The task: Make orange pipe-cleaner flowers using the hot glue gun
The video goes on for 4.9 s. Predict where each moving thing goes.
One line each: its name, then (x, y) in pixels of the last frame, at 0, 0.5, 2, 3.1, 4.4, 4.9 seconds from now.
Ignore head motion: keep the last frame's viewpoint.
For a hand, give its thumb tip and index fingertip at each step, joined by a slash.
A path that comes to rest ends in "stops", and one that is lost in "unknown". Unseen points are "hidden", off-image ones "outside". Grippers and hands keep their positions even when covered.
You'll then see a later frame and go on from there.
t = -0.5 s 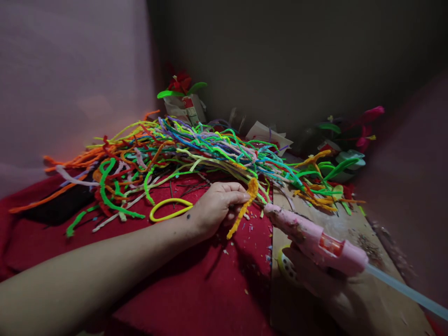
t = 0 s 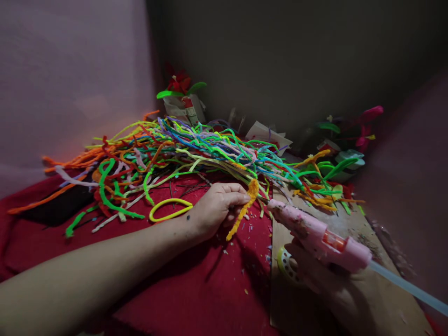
pink hot glue gun: (325, 246) (324, 247) (330, 245) hidden hidden (372, 287)

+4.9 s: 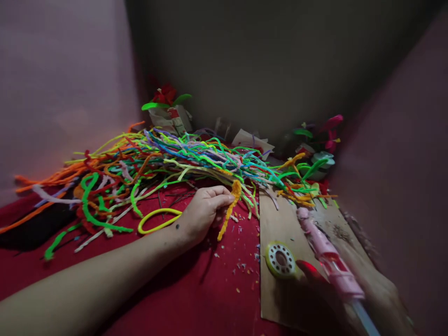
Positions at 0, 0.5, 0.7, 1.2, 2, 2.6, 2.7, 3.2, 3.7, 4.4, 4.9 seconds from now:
pink hot glue gun: (332, 263) (344, 271) (348, 273) stops
orange pipe-cleaner petal: (232, 205) (235, 210) (237, 211) (238, 213) (245, 219) (247, 226) (247, 226) (245, 227) stops
orange pipe-cleaner petal: hidden hidden hidden (296, 197) (296, 233) (269, 227) (267, 228) (266, 228) (264, 228) (262, 229) (258, 230)
left hand: (236, 198)/(229, 206) (240, 203)/(232, 212) (242, 205)/(232, 213) (243, 207)/(232, 215) (250, 212)/(239, 222) (252, 219)/(243, 228) (252, 219)/(243, 228) (250, 221)/(240, 231) (249, 222)/(243, 234) (247, 223)/(244, 234) (247, 225)/(245, 235)

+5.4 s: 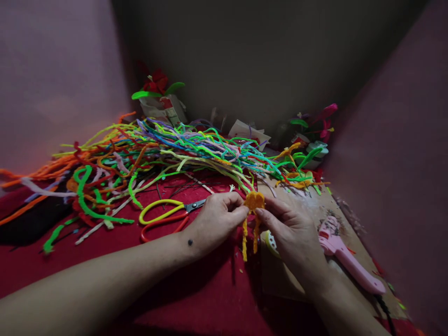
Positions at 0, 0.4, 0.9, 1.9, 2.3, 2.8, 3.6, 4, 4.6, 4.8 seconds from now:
orange pipe-cleaner petal: (247, 215) (247, 215) (249, 213) (251, 216) (252, 219) (253, 218) (256, 222) (257, 221) (266, 204) (264, 207)
orange pipe-cleaner petal: (258, 215) (254, 215) (255, 212) (256, 214) (257, 217) (257, 217) (260, 221) (260, 220) (272, 207) (269, 210)
left hand: (248, 211)/(247, 220) (247, 210)/(247, 219) (250, 210)/(249, 218) (252, 199)/(251, 192) (249, 199)/(253, 201) (247, 205)/(252, 205) (248, 211)/(254, 211) (248, 213)/(252, 211) (250, 216)/(254, 197) (250, 215)/(256, 205)
right hand: (257, 210)/(251, 198) (254, 216)/(248, 197) (253, 214)/(245, 204) (251, 219)/(241, 205) (251, 218)/(246, 207) (252, 220)/(261, 215) (256, 226)/(264, 222) (256, 228)/(264, 226) (277, 215)/(279, 212) (276, 218)/(279, 214)

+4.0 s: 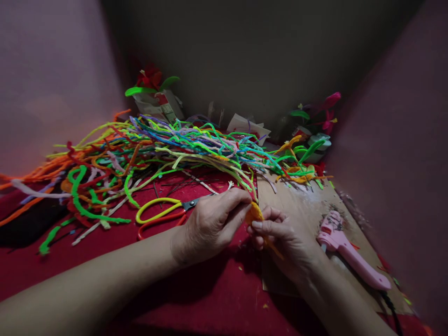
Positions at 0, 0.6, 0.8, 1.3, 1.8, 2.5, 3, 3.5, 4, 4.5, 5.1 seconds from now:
orange pipe-cleaner petal: (255, 218) (263, 201) (261, 203) (266, 213) (266, 213) (264, 212) (261, 211) (258, 205) (254, 210) (256, 214) (256, 216)
orange pipe-cleaner petal: (258, 217) (270, 204) (267, 207) (271, 215) (271, 216) (269, 214) (266, 214) (263, 205) (258, 210) (260, 213) (260, 215)
left hand: (245, 211)/(250, 209) (247, 213)/(250, 194) (247, 213)/(253, 202) (249, 220)/(259, 213) (250, 220)/(259, 213) (249, 213)/(254, 216) (251, 210)/(250, 215) (251, 195)/(249, 190) (247, 204)/(249, 205) (248, 214)/(252, 215) (248, 217)/(252, 218)
right hand: (254, 226)/(263, 223) (276, 211)/(278, 208) (275, 214)/(277, 211) (280, 226)/(280, 222) (282, 225)/(279, 220) (278, 220)/(273, 218) (267, 218)/(266, 218) (261, 215)/(268, 210) (255, 214)/(257, 214) (257, 217)/(257, 223) (257, 216)/(258, 225)

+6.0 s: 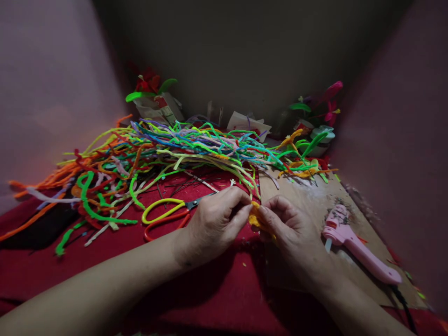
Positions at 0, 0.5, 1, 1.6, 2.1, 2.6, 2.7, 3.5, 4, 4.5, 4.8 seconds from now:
orange pipe-cleaner petal: (255, 216) (254, 213) (253, 203) (257, 201) (249, 197) stops
orange pipe-cleaner petal: (258, 215) (257, 213) (258, 205) (259, 202) (249, 197) (248, 194) stops
orange pipe-cleaner petal: hidden hidden hidden hidden (296, 173) (294, 167) (304, 164) (266, 212) (271, 228) (263, 228) (261, 223)
left hand: (247, 208)/(250, 211) (244, 204)/(247, 207) (243, 189)/(248, 185) (258, 208)/(250, 220) (247, 207)/(243, 213) (243, 203)/(234, 213) (248, 202)/(237, 213) (274, 222)/(275, 234) (273, 231)/(267, 252) (271, 228)/(265, 238) (271, 222)/(260, 233)
right hand: (259, 208)/(261, 217) (258, 211)/(263, 217) (256, 214)/(259, 211) (251, 218)/(253, 195) (309, 177)/(303, 181) (303, 174)/(300, 180) (307, 171)/(303, 176) (280, 233)/(264, 220) (284, 223)/(275, 219) (295, 218)/(281, 206) (361, 250)/(356, 224)

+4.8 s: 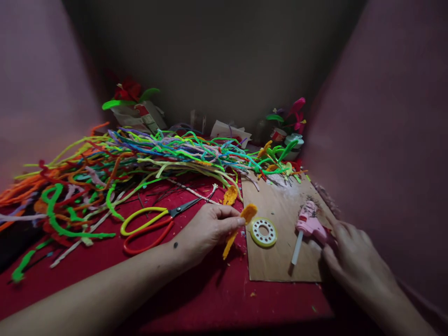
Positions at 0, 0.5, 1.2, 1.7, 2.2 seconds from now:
pink hot glue gun: (316, 229) (355, 217) (271, 201) (272, 206) (270, 206)
orange pipe-cleaner petal: (241, 223) (239, 214) (216, 189) (219, 193) (220, 193)
left hand: (249, 221)/(240, 232) (244, 212)/(238, 221) (220, 186)/(217, 197) (224, 191)/(223, 201) (224, 193)/(219, 203)
right hand: (326, 239)/(322, 217) (331, 232)/(327, 221) (258, 211)/(251, 185) (259, 218)/(252, 191) (259, 219)/(251, 190)

